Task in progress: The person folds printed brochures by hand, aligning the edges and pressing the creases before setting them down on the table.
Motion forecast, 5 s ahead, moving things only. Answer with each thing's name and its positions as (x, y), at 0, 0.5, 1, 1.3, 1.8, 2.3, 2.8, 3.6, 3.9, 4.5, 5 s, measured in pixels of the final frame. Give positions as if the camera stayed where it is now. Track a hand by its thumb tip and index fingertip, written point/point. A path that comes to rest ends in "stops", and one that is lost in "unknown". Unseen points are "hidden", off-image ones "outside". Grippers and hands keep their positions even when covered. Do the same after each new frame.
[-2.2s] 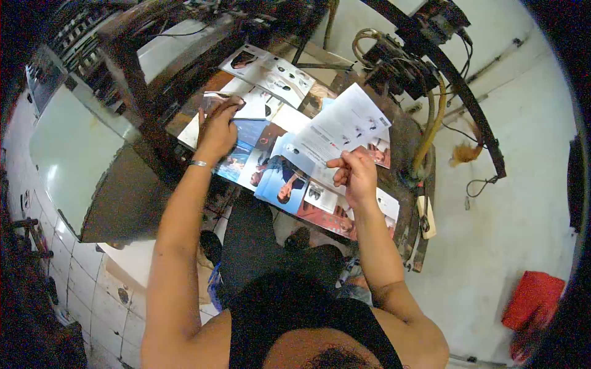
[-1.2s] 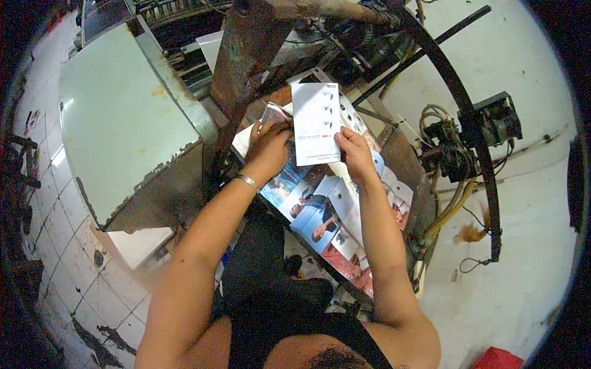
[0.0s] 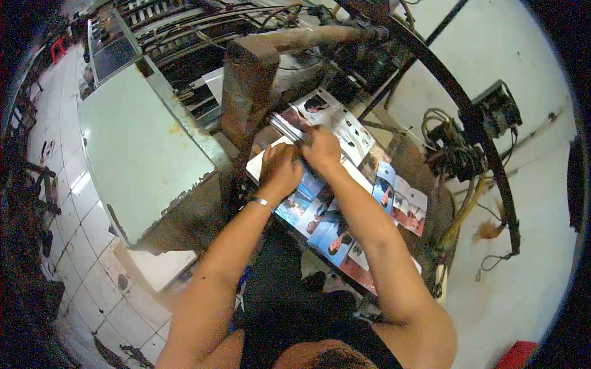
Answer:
stack of folded brochures: (289, 128) (302, 134) stops
long blue, red and white brochure: (351, 245) (351, 245) (359, 246) (358, 244) (352, 243) (356, 250) (372, 263) (389, 256) (396, 255) (408, 247) (384, 254)
left hand: (297, 163)/(295, 151) (295, 146)/(293, 145) (344, 239)/(349, 220) (324, 265)/(348, 248) (321, 266)/(341, 265) (339, 282)/(352, 275) (356, 271)/(365, 263) (371, 289)/(386, 272) (379, 287)/(393, 289) (396, 308)/(410, 308) (403, 319)/(416, 315)
right hand: (300, 142)/(308, 131) (407, 256)/(418, 243) (394, 308)/(403, 302) (382, 300)/(397, 290) (375, 300)/(386, 289) (394, 300)/(397, 297) (418, 297)/(427, 287) (416, 292)/(430, 281) (427, 298)/(446, 281) (392, 302)/(420, 290) (403, 309)/(417, 302)

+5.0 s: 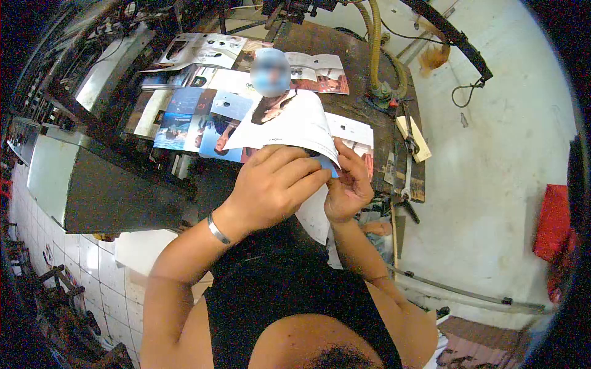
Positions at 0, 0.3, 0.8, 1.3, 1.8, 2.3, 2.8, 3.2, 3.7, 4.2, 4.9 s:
long blue, red and white brochure: (294, 127) (293, 122) (286, 125) (287, 126) (287, 126) (288, 125) (291, 123) (322, 131) (321, 120) (359, 93) (269, 110)
left hand: (310, 184)/(325, 172) (313, 185)/(329, 173) (314, 186)/(325, 174) (316, 186)/(329, 174) (316, 183)/(329, 172) (317, 182)/(331, 171) (318, 176)/(332, 164) (281, 192)/(280, 126) (247, 175)/(260, 130) (301, 151)/(297, 127) (261, 146)/(259, 137)
right hand: (323, 173)/(338, 157) (326, 176)/(337, 158) (331, 178)/(339, 165) (333, 178)/(337, 166) (331, 175)/(336, 165) (331, 176)/(336, 167) (331, 170)/(337, 169) (362, 158)/(371, 158) (377, 153)/(386, 150) (400, 133)/(414, 135) (308, 154)/(307, 152)

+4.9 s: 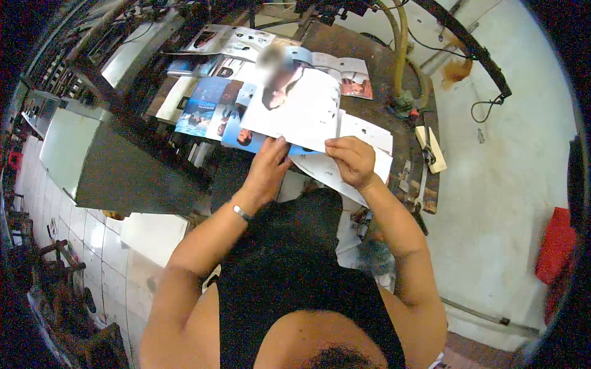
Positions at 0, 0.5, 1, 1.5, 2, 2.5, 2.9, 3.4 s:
long blue, red and white brochure: (295, 106) (275, 94) (285, 104) (310, 117) (305, 120) (300, 123) stops
left hand: (284, 140)/(283, 132) (306, 158)/(293, 127) (307, 163)/(301, 133) (312, 136)/(306, 126) (304, 142)/(294, 131) (290, 160)/(292, 139) (293, 150)/(295, 133) (288, 144)/(270, 108)
right hand: (329, 153)/(330, 150) (319, 144)/(314, 137) (327, 152)/(324, 146) (336, 165)/(334, 155) (331, 163)/(327, 141) (328, 161)/(322, 130) (329, 160)/(321, 130) unknown

